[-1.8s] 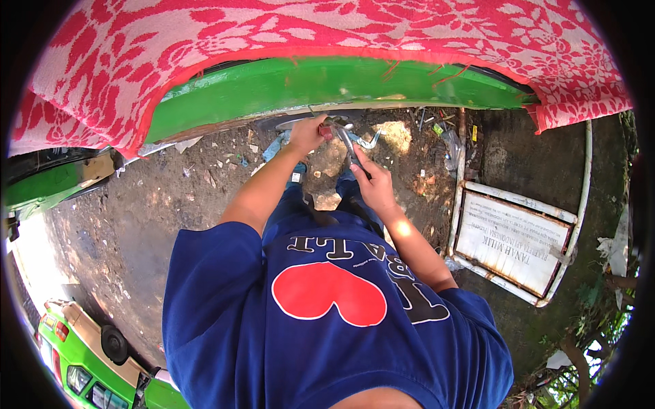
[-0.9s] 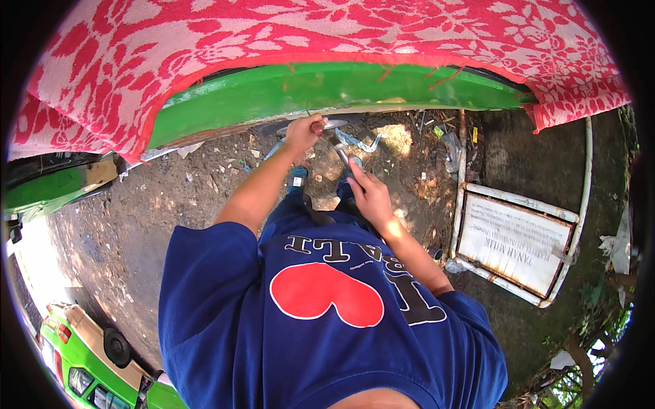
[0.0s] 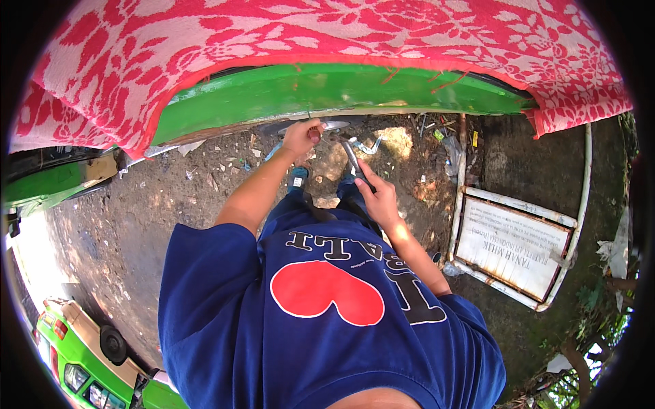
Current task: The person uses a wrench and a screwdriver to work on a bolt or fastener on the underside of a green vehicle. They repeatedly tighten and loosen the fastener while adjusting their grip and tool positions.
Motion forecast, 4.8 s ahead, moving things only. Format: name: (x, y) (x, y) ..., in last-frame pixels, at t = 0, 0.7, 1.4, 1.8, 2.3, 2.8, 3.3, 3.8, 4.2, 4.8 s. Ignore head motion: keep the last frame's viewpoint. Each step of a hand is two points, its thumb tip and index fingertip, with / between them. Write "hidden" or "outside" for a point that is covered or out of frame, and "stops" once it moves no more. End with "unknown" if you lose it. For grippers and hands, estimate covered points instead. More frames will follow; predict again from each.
hammer with grey-wrapped handle: (354, 163) (343, 159) (358, 161) (343, 162) (332, 168) (332, 164) (331, 163) (306, 167) (290, 157) (323, 165)
red-handled screwdriver: (313, 131) (304, 129) (292, 139) (277, 145) (265, 142) (264, 142) (263, 141) (265, 137) (271, 126) (269, 140)
left hand: (324, 128)/(317, 131) (317, 129)/(311, 132) (303, 134)/(295, 139) (287, 139)/(282, 145) (277, 134)/(269, 140) (273, 134)/(266, 138) (273, 134)/(266, 139) (274, 132)/(267, 137) (277, 124)/(275, 123) (278, 134)/(272, 140)
right hand: (358, 182)/(360, 161) (350, 179)/(348, 159) (358, 175)/(361, 156) (346, 179)/(346, 159) (337, 183)/(336, 163) (336, 181)/(336, 160) (335, 180)/(335, 159) (311, 182)/(306, 161) (295, 173)/(290, 150) (325, 182)/(326, 159)

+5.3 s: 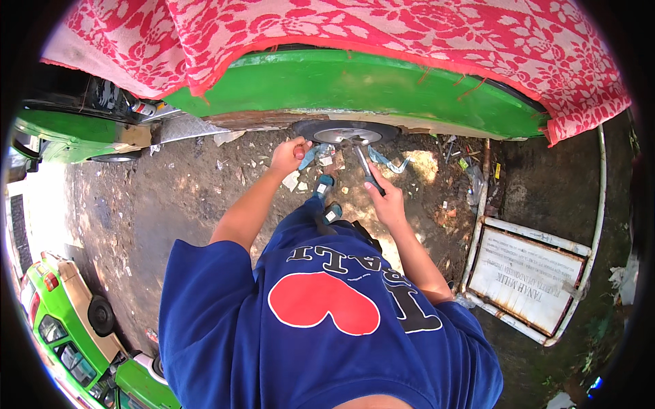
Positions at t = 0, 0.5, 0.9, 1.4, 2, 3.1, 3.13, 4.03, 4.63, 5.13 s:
hammer with grey-wrapped handle: (367, 170) (370, 177) (349, 163) (339, 165) (305, 149) (319, 160) (320, 160) (322, 161) (334, 156) (332, 172)
red-handled screwdriver: (299, 151) (289, 154) (288, 138) (286, 131) (288, 126) (282, 132) (282, 131) (287, 130) (304, 124) (313, 140)
left hand: (310, 144)/(302, 149) (302, 149)/(294, 152) (299, 135)/(289, 139) (297, 130)/(290, 132) (297, 124)/(289, 128) (294, 130)/(287, 132) (294, 129)/(287, 131) (294, 129)/(289, 130) (304, 135)/(301, 127) (309, 149)/(313, 141)
right hand: (366, 185)/(369, 164) (367, 191)/(373, 170) (344, 179)/(352, 160) (332, 180)/(342, 162) (306, 164)/(308, 143) (319, 174)/(323, 157) (318, 174)/(323, 157) (314, 170)/(325, 157) (340, 160)/(334, 154) (350, 154)/(336, 161)

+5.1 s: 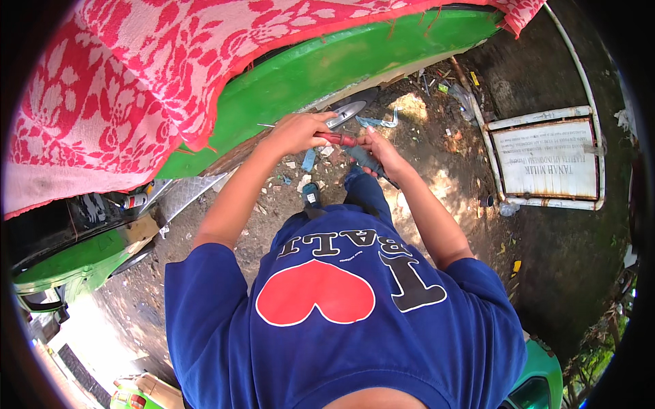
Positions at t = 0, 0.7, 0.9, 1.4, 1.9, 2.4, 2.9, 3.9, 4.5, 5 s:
hammer with grey-wrapped handle: (358, 155) (355, 162) (352, 161) (317, 148) (265, 175) (262, 187) (256, 193) stops
red-handled screwdriver: (326, 136) (333, 142) (343, 146) (377, 141) (372, 121) (317, 116) (318, 116) (330, 116) (330, 113) (324, 114)
left hand: (329, 146)/(327, 136) (324, 153)/(338, 136) (317, 152)/(334, 132) (284, 160)/(281, 153) (274, 170)/(272, 165) (275, 184)/(266, 188) stops
right hand: (367, 131)/(356, 144) (355, 148)/(352, 153) (366, 151)/(360, 155) (400, 148)/(392, 146) (397, 114)/(392, 117) (339, 99)/(339, 109) (339, 112)/(342, 110) (363, 112)/(353, 121) (367, 108)/(357, 117) (357, 108)/(348, 118)

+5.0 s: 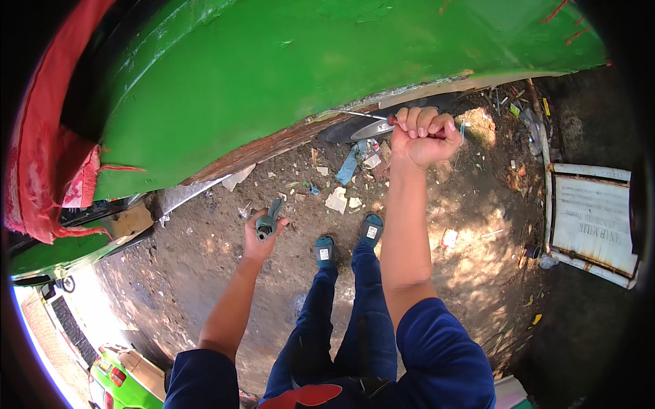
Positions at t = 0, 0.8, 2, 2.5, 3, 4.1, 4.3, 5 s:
hammer with grey-wrapped handle: (266, 224) (263, 230) (252, 242) (260, 242) (255, 244) (270, 178) (277, 170) (259, 174)
red-handled screwdriver: (393, 120) (402, 125) (385, 126) (385, 130) (395, 179) (330, 165) (320, 164) (304, 170)
left hand: (288, 221)/(278, 221) (283, 224)/(272, 224) (271, 235)/(258, 241) (278, 237)/(265, 244) (272, 238)/(263, 243) (274, 193)/(265, 187) (280, 186)/(272, 178) (259, 191)/(250, 179)
right hand: (454, 123)/(435, 137) (445, 126)/(429, 140) (438, 124)/(422, 139) (414, 115)/(424, 116) (423, 182)/(424, 180) (326, 186)/(332, 161) (316, 186)/(322, 160) (305, 177)/(317, 159)

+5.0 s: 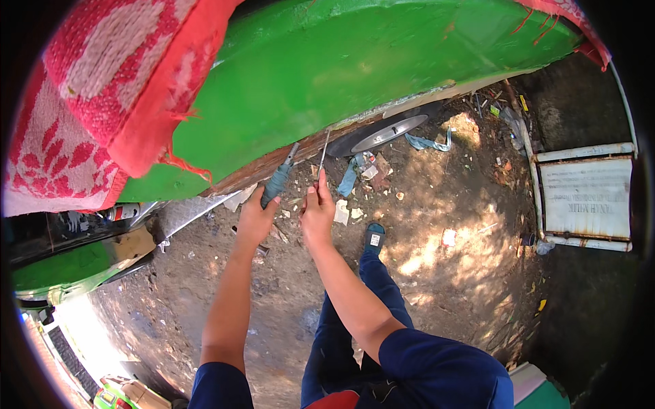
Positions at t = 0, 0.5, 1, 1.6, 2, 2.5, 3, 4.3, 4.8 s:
hammer with grey-wrapped handle: (276, 183) (275, 186) (275, 186) (276, 186) (274, 187) (271, 188) (271, 187) (274, 188) (314, 228)
red-handled screwdriver: (319, 177) (340, 186) (321, 178) (360, 163) (333, 174) (324, 180) (330, 177) (357, 194) (466, 212)
left hand: (278, 199)/(266, 189) (278, 202)/(272, 197) (278, 201)/(273, 197) (277, 202)/(271, 197) (276, 204)/(272, 199) (273, 203)/(269, 198) (274, 203)/(271, 200) (279, 205)/(275, 207) (303, 254)/(300, 236)
right hand: (321, 183)/(330, 166) (341, 194)/(345, 173) (317, 193)/(325, 173) (354, 176)/(360, 160) (331, 191)/(336, 170) (318, 193)/(324, 175) (325, 191)/(331, 172) (364, 196)/(356, 184) (467, 238)/(462, 214)

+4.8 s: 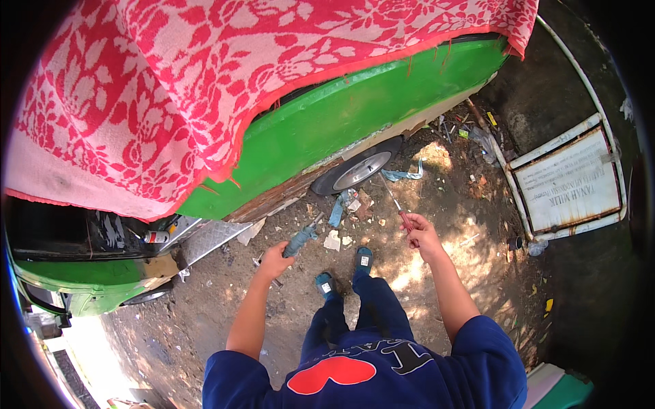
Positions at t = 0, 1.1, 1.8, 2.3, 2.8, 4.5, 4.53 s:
hammer with grey-wrapped handle: (299, 240) (374, 216) (408, 218) (410, 210) (427, 209) (522, 199) (521, 200)
red-handled screwdriver: (401, 214) (397, 197) (406, 205) (406, 197) (398, 188) (405, 154) (404, 154)
left hand: (291, 259)/(290, 248) (350, 234)/(353, 220) (380, 225)/(383, 216) (391, 216)/(393, 206) (391, 214)/(394, 197) (403, 158)/(408, 147) (402, 157)/(408, 146)
right hand: (406, 232)/(400, 216) (421, 185)/(423, 184) (434, 207)/(436, 202) (422, 224)/(426, 198) (444, 222)/(443, 193) (515, 208)/(521, 201) (515, 209)/(521, 201)

